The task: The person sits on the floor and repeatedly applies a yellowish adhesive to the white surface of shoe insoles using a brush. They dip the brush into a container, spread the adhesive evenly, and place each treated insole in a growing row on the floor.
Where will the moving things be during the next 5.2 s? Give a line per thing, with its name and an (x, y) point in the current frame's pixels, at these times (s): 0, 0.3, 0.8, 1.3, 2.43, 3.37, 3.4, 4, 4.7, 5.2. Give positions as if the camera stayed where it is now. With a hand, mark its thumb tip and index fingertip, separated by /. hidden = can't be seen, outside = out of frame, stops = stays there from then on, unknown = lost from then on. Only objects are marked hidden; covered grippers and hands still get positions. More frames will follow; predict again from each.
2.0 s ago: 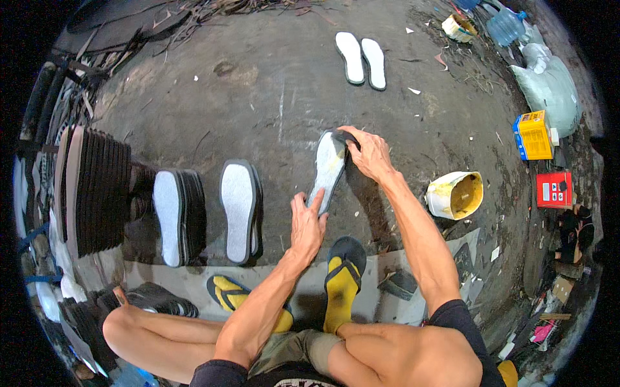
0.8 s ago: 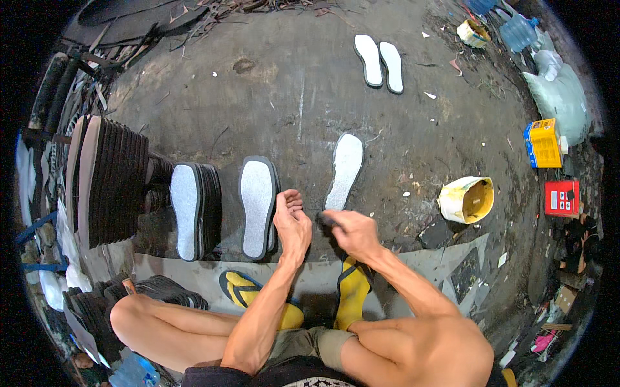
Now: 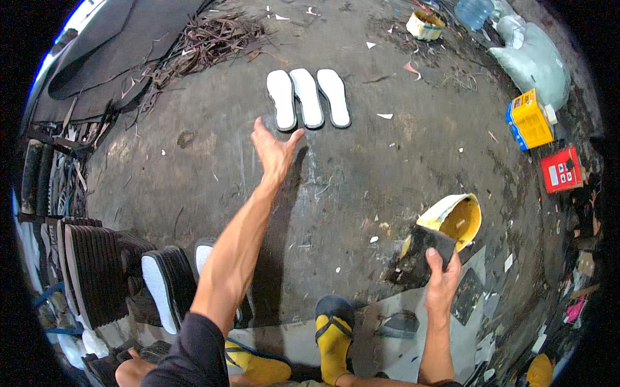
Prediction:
flat black glue brush: (426, 250) (419, 235) (373, 231) (374, 237) (330, 231) (304, 214) (302, 225) (310, 271) (431, 241) (465, 214)
white insole with black rim: (204, 256) (212, 271) (264, 244) (262, 253) (314, 242) (318, 240) (319, 238) (324, 216) (252, 106) (255, 106)
white insole with black rim: hidden hidden hidden (279, 246) (260, 261) (260, 261) (260, 261) (260, 261) (260, 261) (259, 250)
left hand: (302, 133)/(257, 120) (232, 286)/(194, 271) (277, 269)/(251, 246) (281, 274)/(252, 261) (313, 288)/(306, 257) (324, 267)/(311, 241) (324, 267)/(311, 241) (287, 268)/(280, 247) (270, 135)/(235, 118) (278, 274)/(250, 252)
right hand: (431, 250)/(432, 240) (427, 234)/(426, 221) (384, 228)/(376, 220) (385, 233)/(379, 227) (334, 230)/(320, 220) (319, 208)/(309, 205) (316, 215)/(301, 215) (318, 267)/(309, 252) (433, 240)/(434, 233) (467, 213)/(479, 206)

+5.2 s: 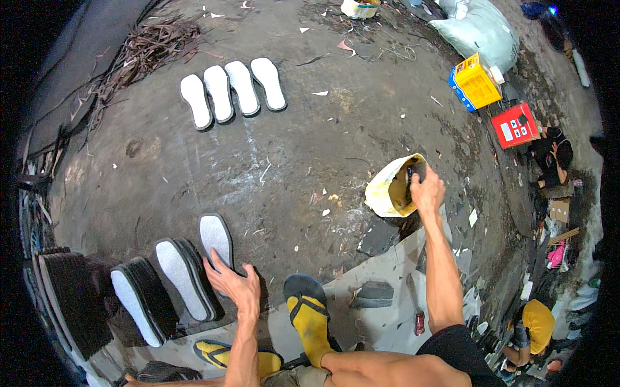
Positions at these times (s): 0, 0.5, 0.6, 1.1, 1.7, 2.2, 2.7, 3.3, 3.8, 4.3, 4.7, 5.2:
flat black glue brush: (416, 175) (423, 210) (408, 223) (292, 199) (293, 218) (297, 240) (269, 208) (300, 223) (417, 229) (432, 176) (445, 191) (297, 203)
white insole with black rim: (217, 244) (278, 213) (280, 216) (277, 219) (278, 218) (288, 198) (286, 201) (287, 200) (196, 137) (172, 111) stops
white insole with black rim: (181, 280) (181, 280) (181, 280) (181, 280) (181, 280) (181, 280) (181, 280) (181, 280) (181, 280) (181, 280) (174, 268) (286, 225)
left hand: (241, 265)/(209, 248) (287, 241)/(272, 221) (292, 249)/(275, 225) (283, 264)/(273, 238) (284, 264)/(272, 236) (279, 249)/(273, 222) (290, 244)/(276, 221) (259, 245)/(250, 228) (217, 175)/(181, 162) (182, 205)/(152, 197) (193, 282)/(164, 275) (291, 263)/(276, 237)
right hand: (417, 174)/(429, 166) (428, 213)/(429, 206) (416, 215)/(417, 213) (292, 194)/(302, 183) (300, 218)/(289, 206) (305, 242)/(294, 230) (281, 198)/(265, 199) (308, 226)/(304, 211) (419, 237)/(419, 217) (432, 173)/(443, 169) (451, 187)/(449, 189) (296, 199)/(301, 187)

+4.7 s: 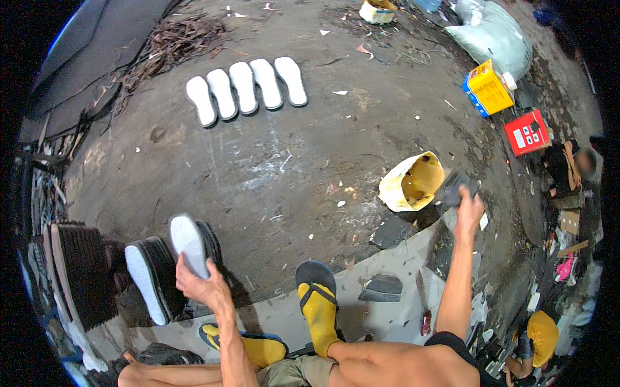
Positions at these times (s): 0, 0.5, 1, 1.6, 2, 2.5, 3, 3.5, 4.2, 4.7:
flat black glue brush: (455, 190) (315, 193) (315, 176) (304, 246) (291, 205) (305, 218) (373, 192) (373, 192) (332, 183) (328, 195)
white insole with black rim: (190, 246) (301, 213) (307, 212) (311, 193) (308, 197) (310, 193) (204, 126) (182, 111) stops
white insole with black rim: hidden (196, 262) (196, 262) (196, 262) (196, 262) (196, 262) (196, 262) (194, 253) (308, 208) (308, 208)
left hand: (207, 264)/(179, 255) (304, 252)/(292, 225) (303, 257)/(291, 230) (291, 242)/(295, 210) (308, 237)/(297, 210) (272, 232)/(266, 209) (221, 153)/(187, 144) (211, 246)/(175, 241) (307, 246)/(295, 216) (305, 252)/(293, 223)
right hand: (461, 185)/(460, 188) (313, 189)/(318, 178) (322, 185)/(310, 176) (319, 247)/(307, 234) (303, 196)/(291, 197) (314, 228)/(310, 216) (376, 186)/(379, 181) (373, 187)/(374, 181) (330, 179)/(338, 172) (334, 197)/(322, 185)

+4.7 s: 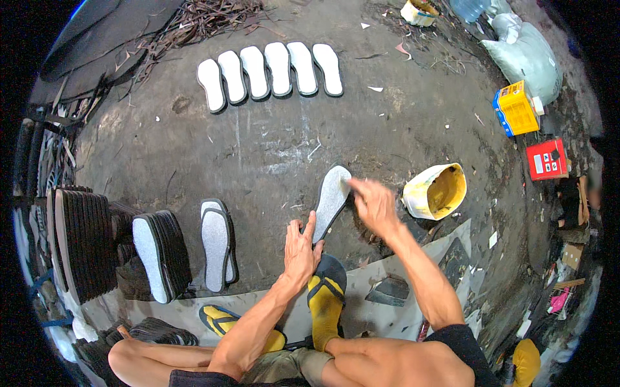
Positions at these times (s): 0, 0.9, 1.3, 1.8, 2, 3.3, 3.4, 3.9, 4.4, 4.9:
flat black glue brush: (353, 191) (314, 195) (322, 216) (395, 193) (389, 204) (408, 176) (350, 171) (320, 161) (344, 164) (318, 160)
white insole with black rim: (330, 201) (335, 189) (338, 186) (322, 169) (203, 100) (192, 92) stops
white insole with black rim: (215, 250) (215, 250) (215, 250) (215, 250) (215, 250) (322, 197) (317, 204) (320, 201) (328, 187) (323, 195)
left hand: (319, 244)/(312, 214) (323, 231)/(317, 207) (299, 224)/(302, 210) (314, 213)/(301, 178) (222, 130)/(191, 121) (325, 232)/(313, 201) (316, 243)/(309, 214) (309, 245)/(309, 216) (315, 230)/(315, 203) (317, 231)/(311, 203)
right hand: (358, 194)/(349, 180) (324, 186)/(317, 183) (326, 215)/(322, 206) (395, 190)/(398, 184) (391, 199)/(396, 192) (419, 179)/(409, 175) (353, 169)/(357, 167) (333, 166)/(320, 158) (347, 170)/(346, 157) (330, 162)/(321, 153)

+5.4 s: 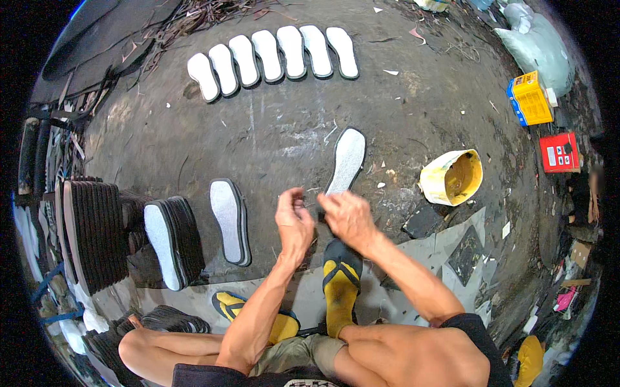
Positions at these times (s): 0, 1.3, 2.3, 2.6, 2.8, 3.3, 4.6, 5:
flat black glue brush: (324, 208) (411, 178) (362, 162) (367, 134) (354, 191) (329, 176) (409, 186) (415, 180)
white insole with black rim: (227, 220) (226, 210) (340, 182) (351, 167) (351, 171) (347, 174) (164, 98) (165, 100)
left hand: (298, 207)/(299, 190) (243, 230)/(213, 216) (333, 228)/(332, 193) (345, 212)/(342, 179) (328, 212)/(333, 186) (337, 217)/(333, 188) (180, 109)/(153, 121) (243, 214)/(207, 202)
right hand: (329, 211)/(324, 200) (414, 175)/(413, 173) (361, 167)/(355, 149) (374, 141)/(370, 131) (361, 196)/(357, 182) (345, 162)/(334, 157) (411, 184)/(413, 183) (419, 178)/(421, 175)

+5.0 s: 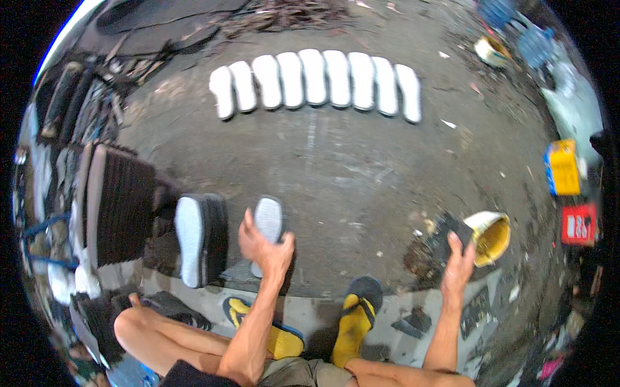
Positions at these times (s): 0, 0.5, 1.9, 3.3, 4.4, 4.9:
flat black glue brush: (450, 235) (424, 218) (424, 198) (488, 267) (467, 250) (502, 230)
white insole with black rim: (265, 230) (390, 224) (397, 219) (312, 137) (205, 98) (205, 98)
small stack of white insoles: (190, 240) (190, 240) (190, 240) (190, 240) (195, 228) (250, 228)
left hand: (278, 229)/(246, 208) (378, 252)/(384, 225) (368, 253)/(374, 229) (304, 181)/(284, 152) (221, 257)/(173, 226) (255, 265)/(224, 225)
right hand: (455, 235)/(456, 231) (427, 214)/(430, 214) (424, 203)/(426, 196) (487, 273)/(495, 259) (469, 254)/(479, 242) (504, 230)/(514, 229)

